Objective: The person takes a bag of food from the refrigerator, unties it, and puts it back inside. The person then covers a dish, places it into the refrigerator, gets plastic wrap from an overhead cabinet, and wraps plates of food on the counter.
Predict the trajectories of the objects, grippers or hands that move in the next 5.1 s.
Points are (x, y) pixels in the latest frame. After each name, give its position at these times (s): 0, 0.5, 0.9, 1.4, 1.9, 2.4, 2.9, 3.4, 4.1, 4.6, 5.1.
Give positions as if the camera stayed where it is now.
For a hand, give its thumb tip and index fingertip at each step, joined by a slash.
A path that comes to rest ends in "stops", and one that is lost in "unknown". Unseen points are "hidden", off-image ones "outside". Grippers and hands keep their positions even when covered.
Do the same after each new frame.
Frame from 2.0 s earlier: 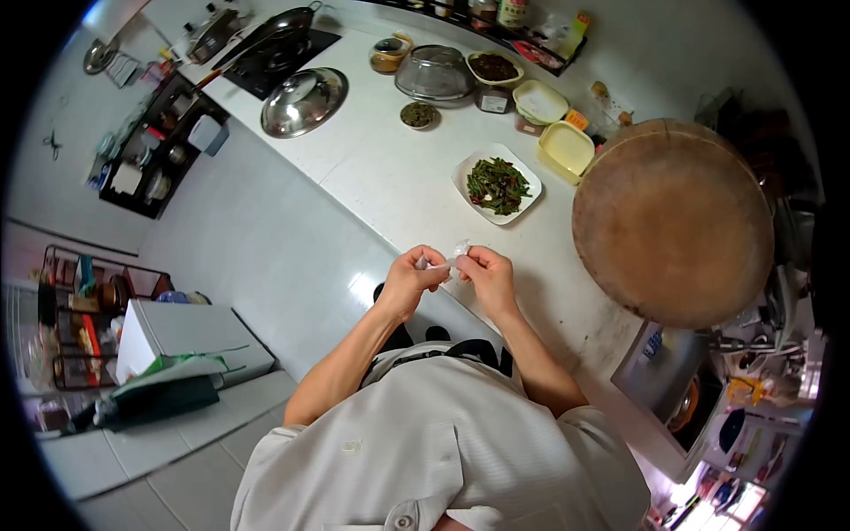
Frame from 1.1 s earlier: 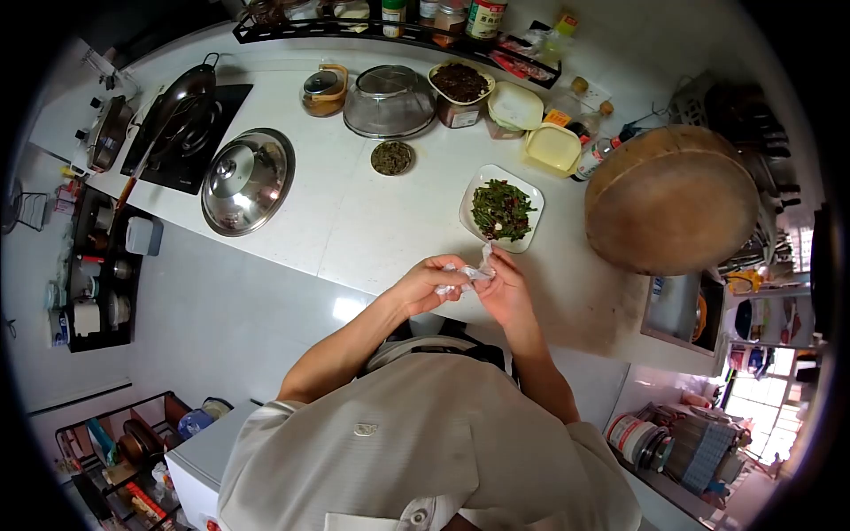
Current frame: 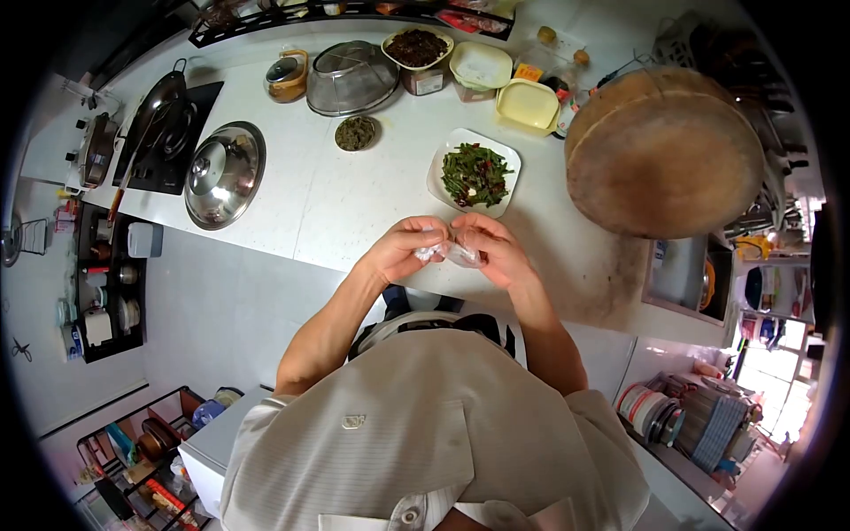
clear elastic plastic food cover: (460, 252) (457, 229) (462, 237) (458, 222) (462, 205) (463, 208) (464, 181) (463, 156) (474, 163) (472, 166) (469, 170)
left hand: (439, 232)/(442, 237) (443, 219)/(445, 217) (452, 236)/(457, 234) (433, 192)/(438, 194) (419, 172)/(422, 176) (417, 196)/(431, 193) (431, 171)/(440, 155) (434, 141)/(439, 133) (449, 155)/(442, 154) (441, 152)/(434, 153) (441, 153)/(435, 156)
right hand: (469, 232)/(459, 219) (478, 223)/(473, 210) (487, 217)/(480, 213) (480, 234)/(478, 224) (508, 211)/(510, 198) (505, 209)/(501, 207) (491, 172)/(491, 157) (482, 138)/(481, 133) (493, 146)/(490, 145) (505, 159)/(501, 161) (510, 179)/(505, 189)

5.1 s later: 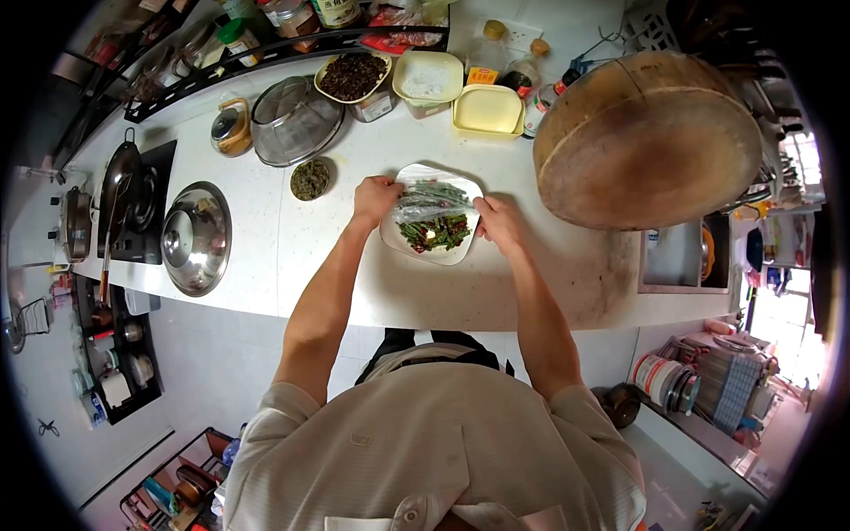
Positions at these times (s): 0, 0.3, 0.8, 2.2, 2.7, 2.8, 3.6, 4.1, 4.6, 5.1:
left hand: (401, 186)/(396, 189) (390, 200)/(389, 191) (375, 228)/(379, 223) (386, 237)/(395, 239) (385, 235)/(394, 238) (385, 235)/(394, 239) (386, 234)/(394, 238) (389, 230)/(395, 236) (396, 234)/(396, 241) (409, 251)/(412, 255)
right hand: (479, 202)/(475, 212) (472, 203)/(473, 216) (474, 199)/(477, 208) (428, 225)/(426, 227) (450, 241)/(450, 246) (449, 243)/(450, 245) (475, 233)/(475, 229) (469, 244)/(471, 242) (467, 248)/(469, 250) (467, 248)/(467, 251)

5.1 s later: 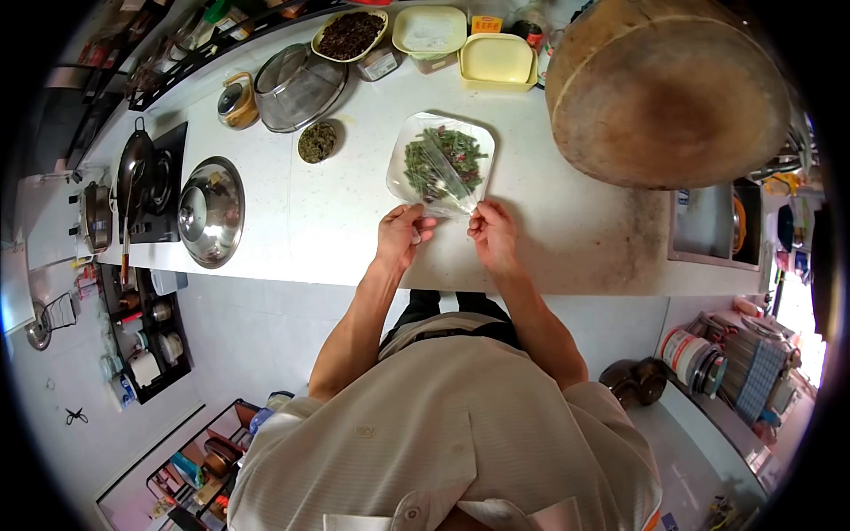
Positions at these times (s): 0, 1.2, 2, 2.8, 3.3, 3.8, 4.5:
white square plate of green vegetables: (441, 163) (433, 166) (443, 145) stops
clear elastic plastic food cover: (441, 167) (433, 167) (443, 145) stops
clear elastic plastic food cover: hidden hidden (400, 234) (396, 233) (383, 229) (380, 241) (363, 230)
left hand: (419, 207)/(422, 212) (419, 215)/(413, 212) (382, 204)/(404, 195) (386, 248)/(391, 239) (394, 252)/(396, 250) (384, 250)/(387, 249) (353, 240)/(353, 239)
right hand: (481, 203)/(481, 207) (478, 198)/(471, 200) (443, 220)/(442, 218) (403, 201)/(404, 204) (390, 230)/(396, 225) (380, 238)/(384, 223) (365, 221)/(365, 216)

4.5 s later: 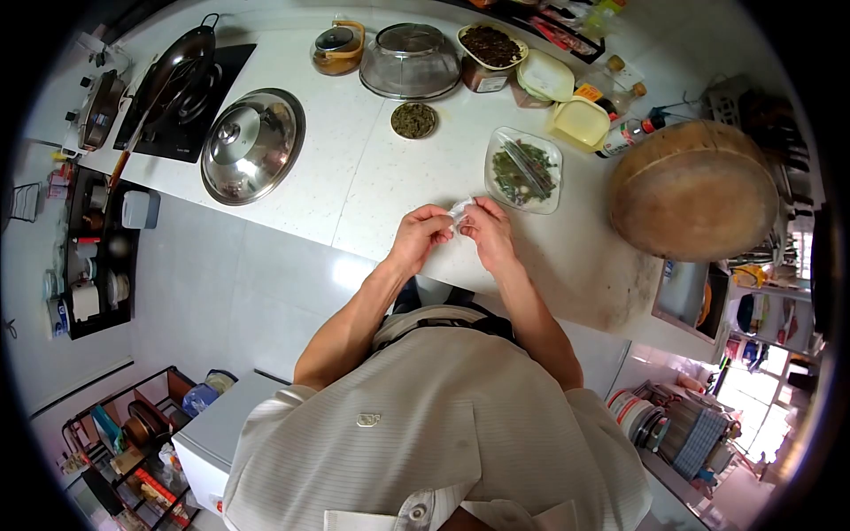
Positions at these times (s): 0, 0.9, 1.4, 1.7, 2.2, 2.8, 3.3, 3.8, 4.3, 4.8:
small round bowl of pickled greens: (414, 121) (414, 121) (414, 121) (414, 121) (414, 121) (414, 150) (419, 163) (437, 170) (462, 199) (511, 206)
clear elastic plastic food cover: (460, 214) (430, 196) (434, 192) (419, 180) (411, 129) (413, 149) (419, 168) (436, 177) (463, 207) (512, 212)
left hand: (447, 219)/(449, 219) (398, 182)/(403, 182) (405, 196)/(408, 192) (397, 185)/(403, 170) (384, 144)/(377, 106) (396, 163)/(386, 131) (405, 176)/(407, 150) (420, 185)/(425, 152) (450, 221)/(457, 187) (500, 228)/(510, 192)
right hand: (465, 207)/(463, 202) (468, 209)/(468, 200) (470, 174)/(466, 172) (444, 188)/(438, 183) (436, 133)/(438, 109) (437, 151)/(434, 126) (442, 174)/(437, 152) (465, 187)/(456, 159) (486, 205)/(481, 186) (532, 223)/(529, 200)

